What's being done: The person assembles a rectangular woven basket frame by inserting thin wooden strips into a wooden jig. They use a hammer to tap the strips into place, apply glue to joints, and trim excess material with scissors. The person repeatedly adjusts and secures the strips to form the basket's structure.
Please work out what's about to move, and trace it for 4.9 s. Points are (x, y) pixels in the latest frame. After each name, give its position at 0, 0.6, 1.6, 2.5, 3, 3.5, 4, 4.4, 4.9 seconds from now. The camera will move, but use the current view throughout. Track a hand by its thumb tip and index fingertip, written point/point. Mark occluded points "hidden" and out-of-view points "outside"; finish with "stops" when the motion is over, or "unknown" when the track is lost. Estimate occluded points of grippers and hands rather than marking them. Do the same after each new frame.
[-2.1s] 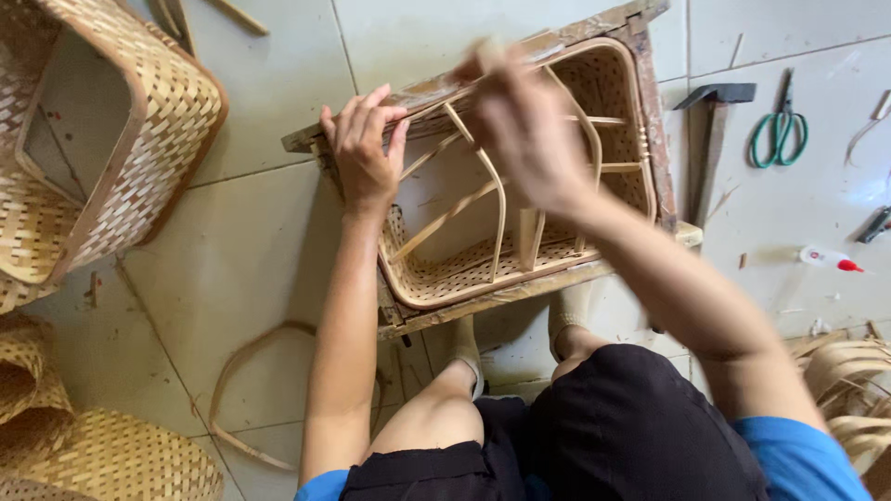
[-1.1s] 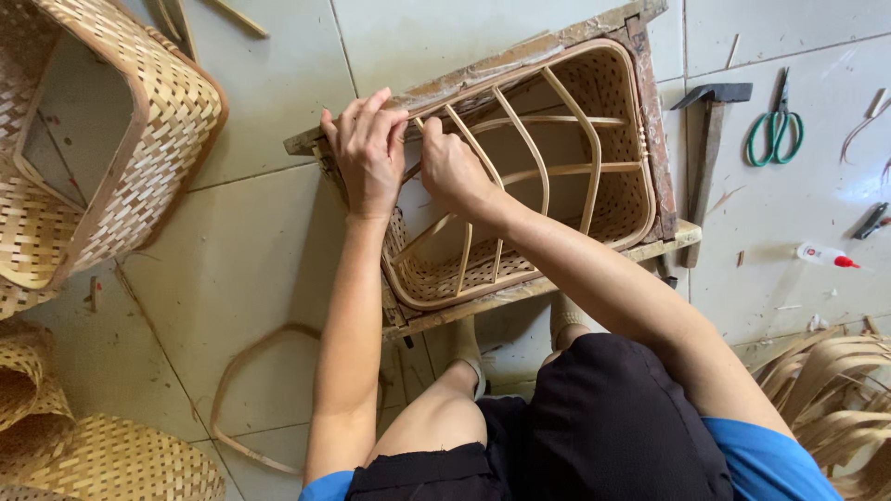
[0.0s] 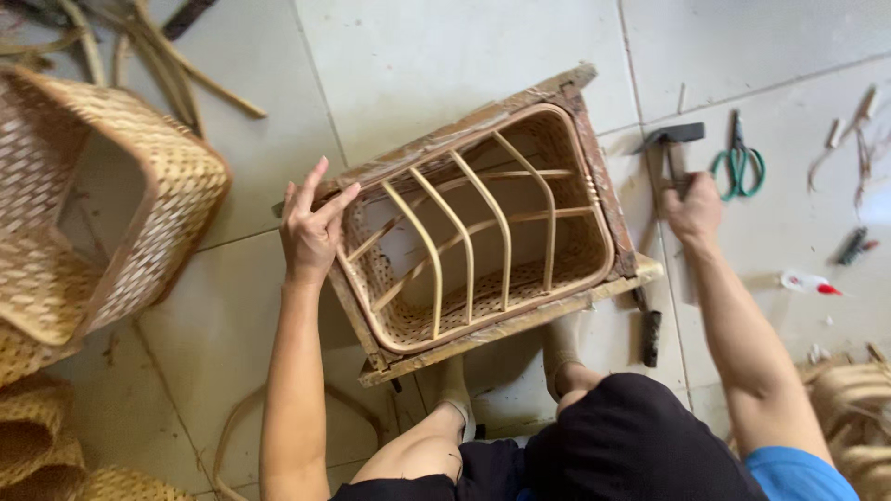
wooden jig with woven basket frame: (471, 230) (455, 239) (468, 235) (446, 227) (454, 232) (453, 230) (466, 226) (461, 221) (459, 223)
hammer with wooden handle: (678, 184) (472, 195) (608, 144) (656, 291) (639, 343) (580, 361) (489, 366) (425, 351) (407, 291)
left hand: (336, 206)/(356, 190) (349, 195)/(372, 187) (359, 194)/(372, 184) (377, 341)/(348, 323) (383, 345)/(371, 327) (379, 340)/(365, 327) (338, 335)/(350, 317) (344, 342)/(345, 317) (370, 328)/(354, 323)
right hand: (671, 190)/(691, 180) (495, 205)/(460, 164) (598, 165)/(603, 117) (640, 296)/(652, 261) (636, 358)/(627, 318) (580, 357)/(559, 329) (502, 362)/(448, 359) (433, 347)/(388, 341) (416, 289)/(370, 268)

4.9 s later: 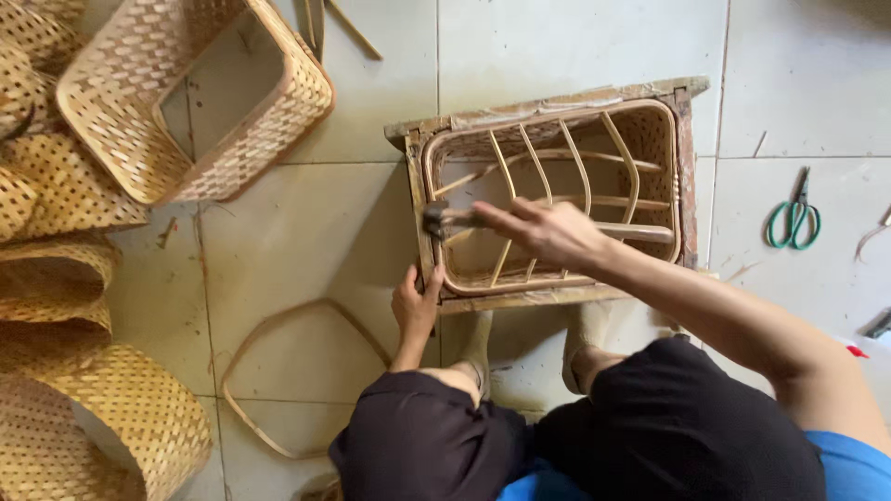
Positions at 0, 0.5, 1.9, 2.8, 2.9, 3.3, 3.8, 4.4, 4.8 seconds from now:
wooden jig with woven basket frame: (550, 198) (548, 212) (572, 176) (576, 162) (579, 164) (576, 174) (570, 157) (576, 165) (572, 182)
hammer with wooden handle: (515, 223) (772, 147) (755, 193) (795, 180) (833, 181) (605, 156) (512, 159) (526, 135) (725, 182)
thin bamboo strip: (511, 192) (511, 192) (526, 201) (517, 196) stops
left hand: (440, 272)/(419, 270) (402, 238)/(406, 222) (410, 214)/(409, 209) (449, 175)/(418, 164) (450, 172)/(419, 161) (449, 170)/(418, 161) (453, 169)/(422, 161) (450, 176)/(418, 164) (446, 173)/(416, 164)
right hand: (515, 229)/(485, 195) (762, 176)/(781, 154) (704, 210)/(712, 188) (795, 160)/(796, 165) (821, 143)/(813, 151) (592, 152)/(586, 157) (489, 149)/(487, 155) (499, 143)/(498, 152) (713, 172)/(715, 175)

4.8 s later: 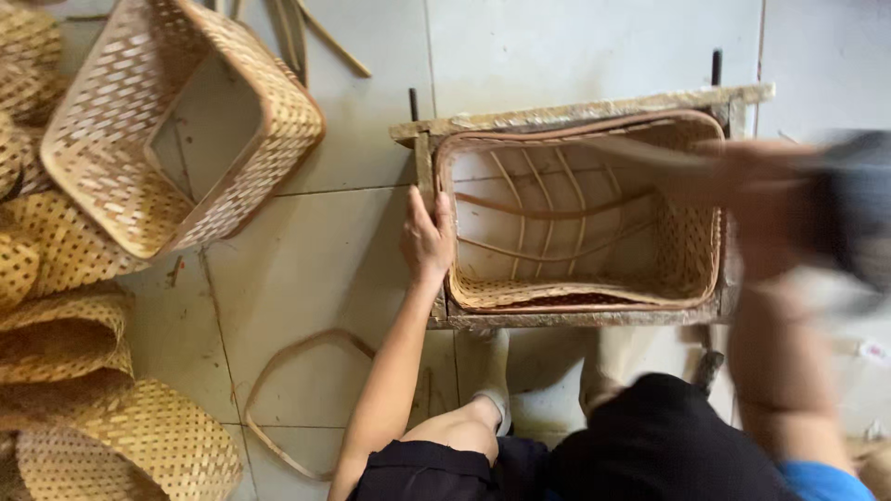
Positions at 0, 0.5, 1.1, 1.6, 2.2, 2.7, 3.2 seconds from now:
wooden jig with woven basket frame: (578, 216) (578, 212) (579, 219) (600, 222) (555, 190) (554, 215) (554, 215)
hammer with wooden handle: (766, 181) (834, 199) (814, 239) stops
bottomless rectangular woven basket: (184, 125) (184, 125) (184, 125) (184, 125) (184, 125) (184, 125) (96, 28)
thin bamboo strip: (521, 209) (521, 209) (536, 219) (517, 125) (508, 207) stops
left hand: (442, 197)/(410, 185) (411, 227)/(409, 204) (434, 227)/(432, 201) (370, 223)/(360, 214) (403, 220)/(376, 204) (212, 182)/(231, 191) (306, 167)/(271, 145)
right hand: (751, 169)/(754, 172) (814, 187)/(831, 191) (725, 225)/(727, 223) (794, 196)/(814, 169) (699, 201)/(709, 177) (751, 232)/(756, 227) (790, 252)/(801, 241)

